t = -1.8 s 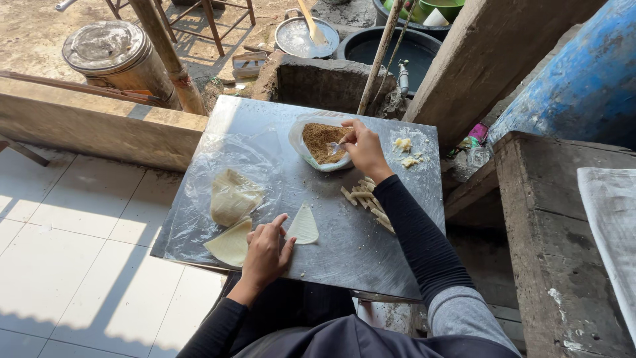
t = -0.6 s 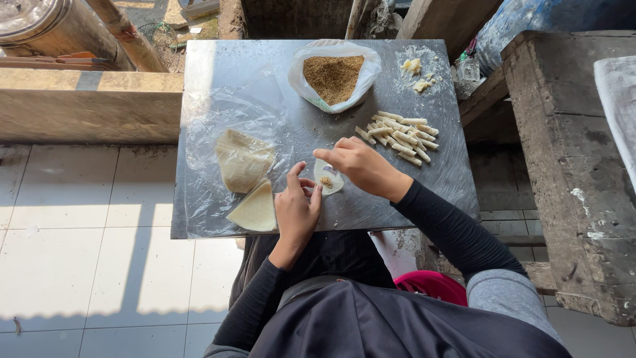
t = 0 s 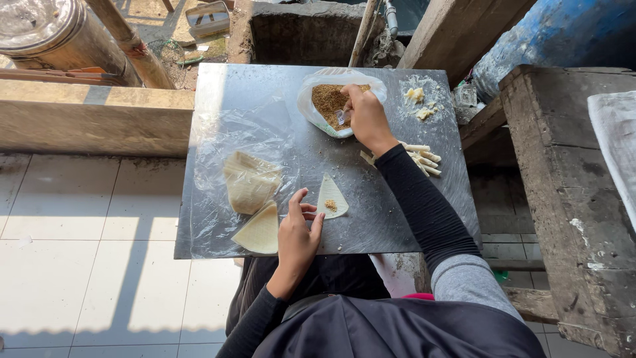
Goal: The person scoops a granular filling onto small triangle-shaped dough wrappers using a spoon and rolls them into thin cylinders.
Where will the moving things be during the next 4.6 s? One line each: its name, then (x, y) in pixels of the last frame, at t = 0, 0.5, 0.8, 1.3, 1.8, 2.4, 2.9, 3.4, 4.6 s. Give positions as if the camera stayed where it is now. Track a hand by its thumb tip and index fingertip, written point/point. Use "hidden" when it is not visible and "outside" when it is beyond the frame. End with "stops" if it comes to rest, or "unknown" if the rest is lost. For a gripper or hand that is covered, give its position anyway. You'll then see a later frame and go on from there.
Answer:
small white plastic spoon: (343, 117) (353, 137) (336, 194) (364, 102) (342, 104) stops
left hand: (322, 215)/(304, 190) (322, 217)/(307, 190) (321, 216)/(306, 190) (327, 207)/(313, 183) (330, 210)/(319, 180) (334, 218)/(326, 182) (332, 205)/(324, 179) (328, 198)/(327, 174) (328, 200)/(321, 180)
right hand: (352, 110)/(346, 90) (365, 133)/(366, 111) (347, 189)/(331, 172) (378, 101)/(376, 85) (349, 198)/(350, 179) (338, 209)/(341, 190) (339, 200)/(339, 177) stops

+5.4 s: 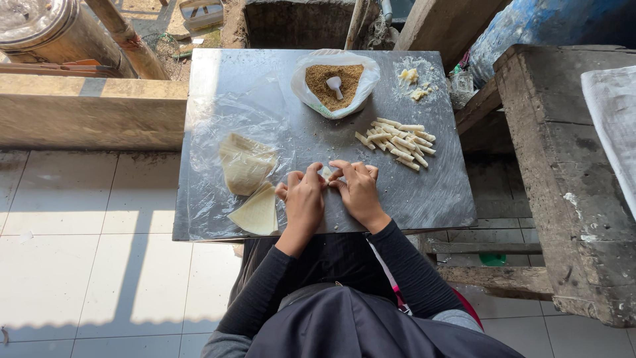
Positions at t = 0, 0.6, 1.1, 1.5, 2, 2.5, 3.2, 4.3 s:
triangular dough wrapper: (326, 176) (324, 171) (338, 165) (334, 172) (331, 194) hidden hidden hidden
triangular dough wrapper: hidden hidden hidden hidden hidden (259, 211) (304, 213) (337, 194)
left hand: (320, 184)/(319, 166) (320, 160)/(310, 138) (332, 171)/(327, 157) (330, 179)/(329, 166) (328, 201)/(318, 179) (257, 217)/(234, 196) (291, 210)/(283, 190) (324, 185)/(312, 162)
right hand: (332, 181)/(332, 163) (324, 151)/(333, 135) (355, 194)/(347, 164) (359, 192)/(337, 173) (337, 209)/(342, 187) (421, 124)/(424, 113) (422, 130)/(425, 117) (406, 71)/(402, 71)

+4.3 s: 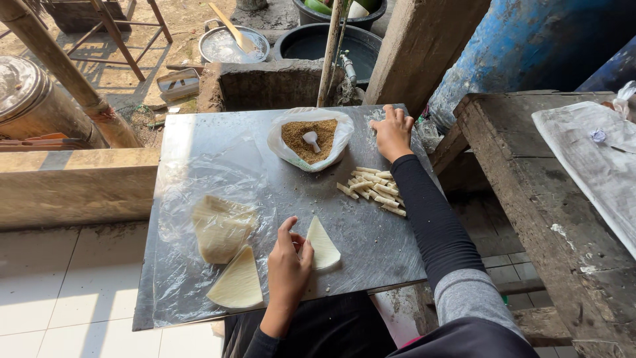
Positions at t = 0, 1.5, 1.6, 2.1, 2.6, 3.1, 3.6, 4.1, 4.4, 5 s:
left hand: (307, 242)/(293, 219) (305, 243)/(289, 218) (305, 244)/(289, 219) (303, 243)/(288, 219) (304, 244)/(288, 220) (304, 243)/(289, 220) (304, 243)/(292, 223) (303, 249)/(290, 228) (296, 253)/(283, 232) (293, 257)/(278, 235)
right hand: (375, 127)/(371, 127) (347, 225)/(319, 224) (345, 224)/(317, 225) (340, 223)/(317, 220) (347, 190)/(330, 175) (323, 140)/(297, 135) (314, 137)/(303, 121) (317, 139)/(305, 132) (316, 142)/(306, 129) (327, 144)/(322, 126)

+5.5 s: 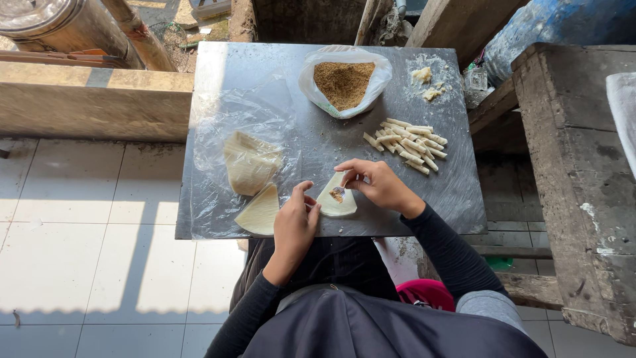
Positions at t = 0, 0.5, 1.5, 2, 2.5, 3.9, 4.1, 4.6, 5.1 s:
small white plastic spoon: (338, 192) (341, 163) (347, 103) (349, 97) stops
left hand: (318, 205)/(309, 184) (321, 205)/(316, 185) (327, 205)/(321, 185) (330, 218)/(331, 186) (324, 215)/(329, 186) (330, 201)/(334, 182) stops
right hand: (348, 185)/(337, 168) (347, 200)/(325, 190) (358, 93)/(360, 65) (352, 216)/(354, 188) (357, 214)/(358, 188) (334, 215)/(351, 184) (342, 214)/(353, 183) (347, 214)/(359, 184) (356, 207)/(363, 187)

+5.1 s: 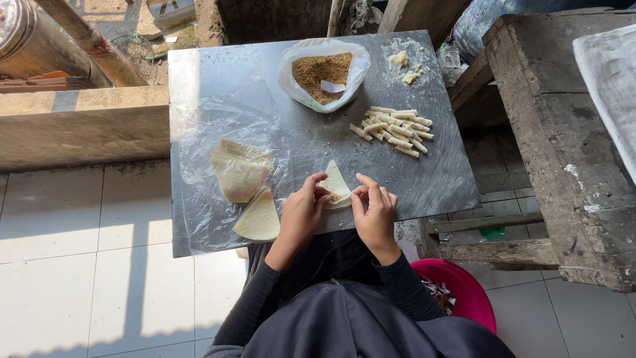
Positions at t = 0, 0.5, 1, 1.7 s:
right hand: (353, 196)/(358, 176) (336, 195)/(336, 176) (341, 203)/(339, 175) (338, 192)/(338, 169)

